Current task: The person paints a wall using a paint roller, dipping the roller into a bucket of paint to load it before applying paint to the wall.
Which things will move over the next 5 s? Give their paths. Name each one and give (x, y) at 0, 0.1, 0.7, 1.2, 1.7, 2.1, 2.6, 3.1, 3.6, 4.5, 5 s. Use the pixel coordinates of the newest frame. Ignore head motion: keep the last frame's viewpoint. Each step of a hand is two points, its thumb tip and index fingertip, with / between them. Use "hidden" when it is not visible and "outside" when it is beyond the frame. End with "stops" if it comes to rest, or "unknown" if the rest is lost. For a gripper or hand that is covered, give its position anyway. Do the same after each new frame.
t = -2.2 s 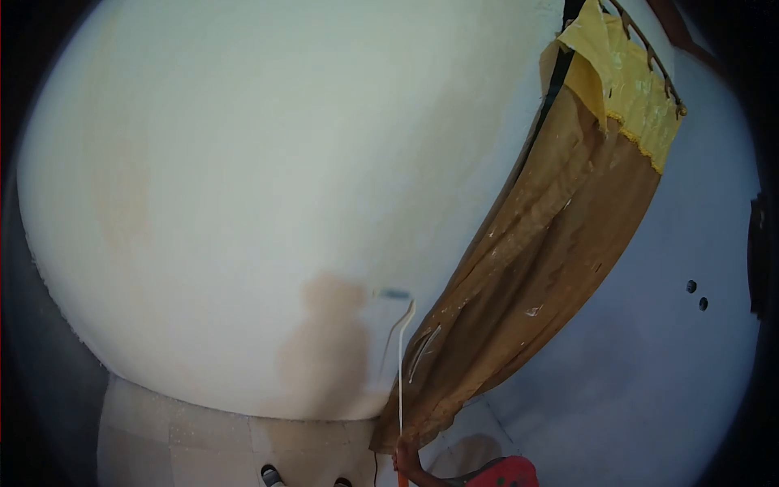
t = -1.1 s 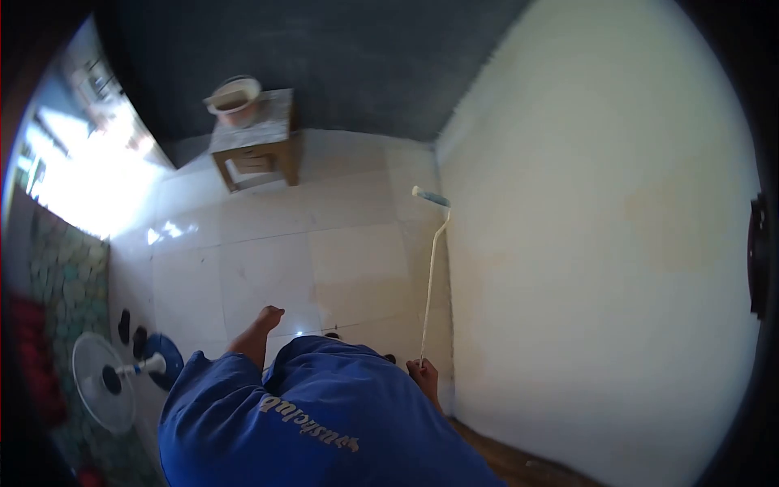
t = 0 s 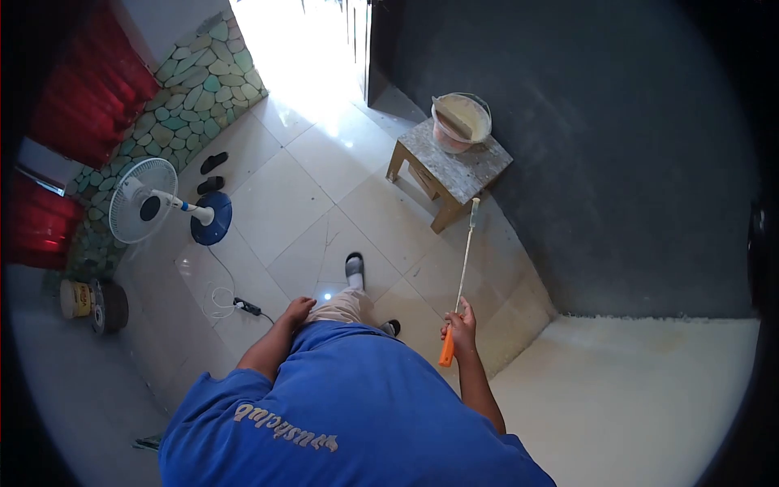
long paint roller with orange handle: (463, 278) (462, 260) (485, 164) (500, 114) (485, 106) (470, 98) (460, 86) (462, 92) (465, 96) (457, 91) (466, 90)
left hand: (311, 300)/(310, 302) (306, 297)/(303, 301) (317, 196)/(314, 202) (350, 155)/(345, 163) (368, 124)/(365, 132) (361, 100)/(355, 108) (365, 84)/(359, 92) (357, 87)/(352, 95) (362, 84)/(357, 92) stops
right hand: (446, 316)/(458, 299) (446, 296)/(457, 282) (471, 186)/(482, 183) (499, 131)/(501, 129) (488, 114)/(488, 117) (469, 102)/(472, 107) (455, 87)/(461, 94) (458, 94)/(464, 100) (460, 99)/(466, 104) (458, 92)/(460, 99) (462, 92)/(466, 97)

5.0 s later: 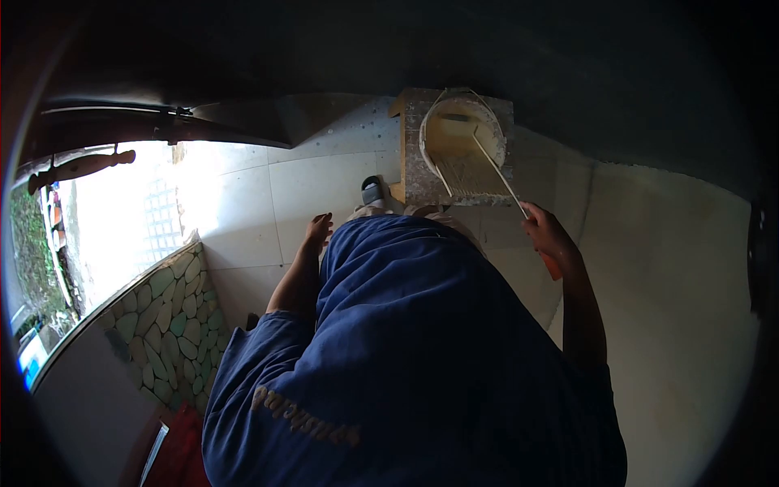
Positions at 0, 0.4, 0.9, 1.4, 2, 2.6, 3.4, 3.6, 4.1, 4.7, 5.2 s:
long paint roller with orange handle: (509, 189) (506, 184) (506, 202) (510, 205) (501, 206) (501, 207) (502, 211) (502, 212) (501, 212) (504, 198) (498, 191)
right hand: (522, 223)/(519, 206) (519, 215)/(516, 201) (522, 233)/(517, 219) (530, 245)/(525, 228) (519, 241)/(514, 226) (519, 241)/(514, 227) (524, 251)/(518, 236) (524, 250)/(518, 237) (523, 250)/(517, 237) (522, 233)/(515, 219) (510, 220)/(508, 208)

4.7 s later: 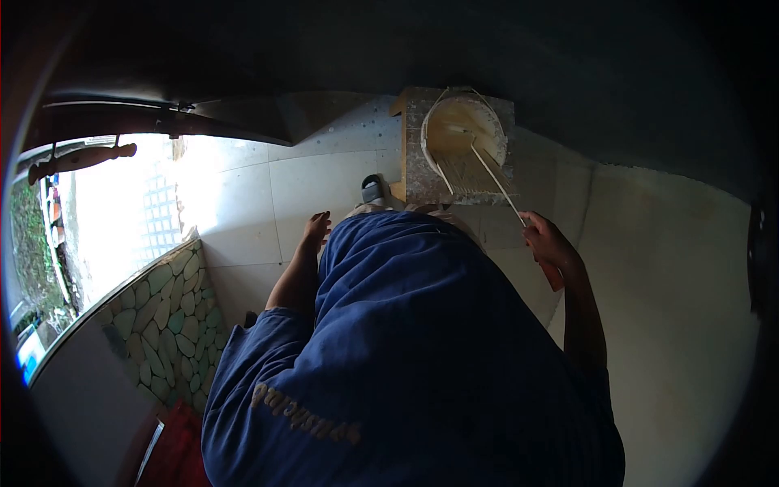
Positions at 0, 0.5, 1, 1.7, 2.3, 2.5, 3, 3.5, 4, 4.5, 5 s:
right hand: (524, 231)/(517, 217) (512, 218)/(510, 206) (512, 219)/(509, 207) (526, 241)/(519, 228) (535, 262)/(520, 244) (525, 269)/(515, 249) (518, 250)/(519, 225) (514, 230)/(512, 208) (512, 229)/(509, 208) (534, 249)/(527, 230) (533, 264)/(519, 248)

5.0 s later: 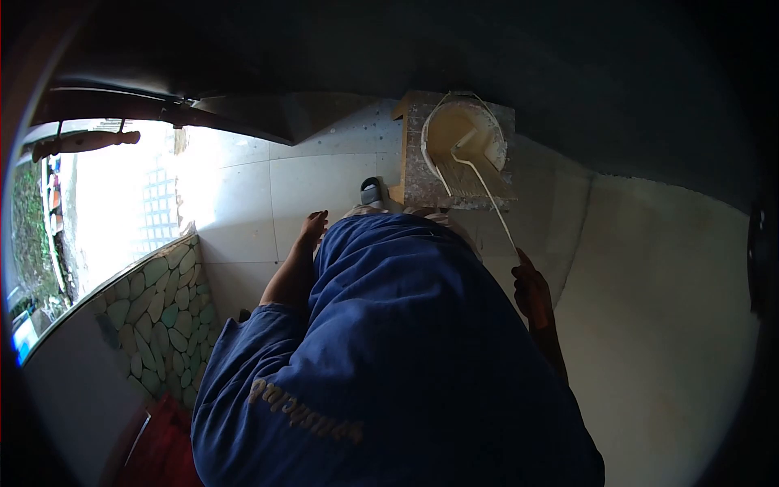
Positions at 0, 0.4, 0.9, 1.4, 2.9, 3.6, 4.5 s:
long paint roller with orange handle: (495, 206) (488, 210) (488, 211) (487, 211) (483, 198) stops
right hand: (529, 267)/(515, 251) (513, 268)/(505, 253) (501, 271)/(497, 263) (493, 273)/(496, 263) (479, 273)/(485, 280) (477, 271)/(483, 279) (472, 269)/(475, 276)

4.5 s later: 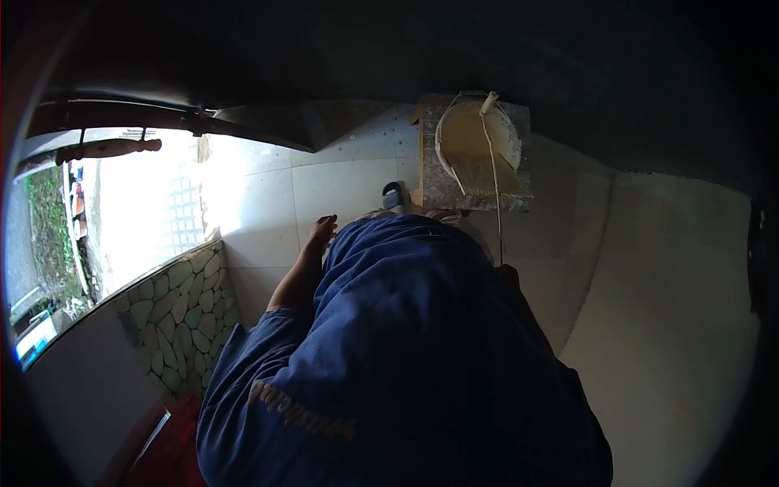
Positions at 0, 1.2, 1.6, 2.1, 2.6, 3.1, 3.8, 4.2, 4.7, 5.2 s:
long paint roller with orange handle: (498, 195) (496, 194) (497, 196) (497, 197) (498, 201) (499, 205) (498, 206) (498, 206) (535, 253) (599, 344)
left hand: (332, 214)/(332, 217) (331, 207)/(329, 209) (331, 210)/(330, 211) (332, 212)/(331, 212) (331, 214)/(330, 215) (334, 215)/(333, 216) (336, 216)/(335, 217) (345, 219)/(343, 220) (393, 229)/(388, 228) (497, 250)/(490, 252)
right hand: (490, 268)/(493, 276) (491, 267)/(494, 276) (492, 272)/(495, 280) (492, 275)/(496, 282) (489, 279)/(494, 287) (489, 282)/(495, 290) (493, 283)/(498, 290) (498, 283)/(501, 290) (514, 320)/(514, 321) (562, 360)/(557, 359)

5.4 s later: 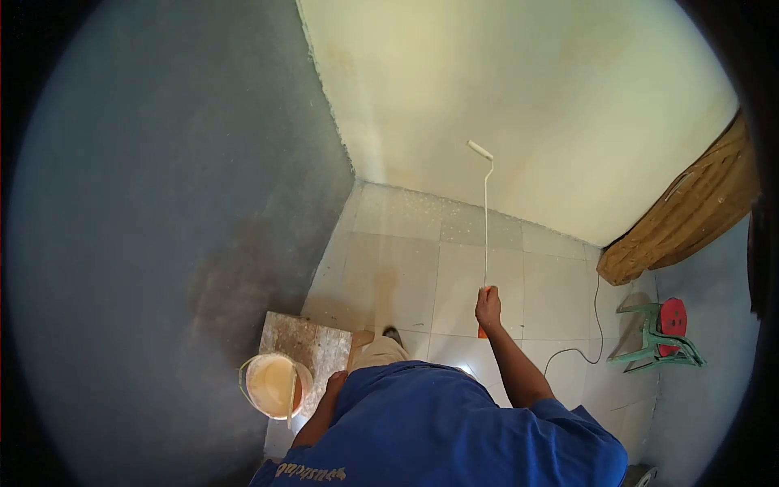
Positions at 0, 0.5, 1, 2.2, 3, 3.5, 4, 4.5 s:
long paint roller with orange handle: (486, 237) (468, 153) (464, 116) (469, 92) (483, 62) (496, 23) outside outside
left hand: (344, 371)/(348, 374) (319, 295)/(322, 299) (316, 273)/(320, 279) (316, 263)/(317, 270) (319, 254)/(321, 260) (323, 244)/(325, 248) (343, 213)/(346, 217) (354, 197)/(357, 199)
right hand: (479, 288)/(482, 293) (462, 190)/(469, 193) (456, 148)/(462, 151) (460, 126)/(465, 129) (473, 96)/(481, 96) (488, 57)/(498, 48) (504, 15)/(513, 6) outside

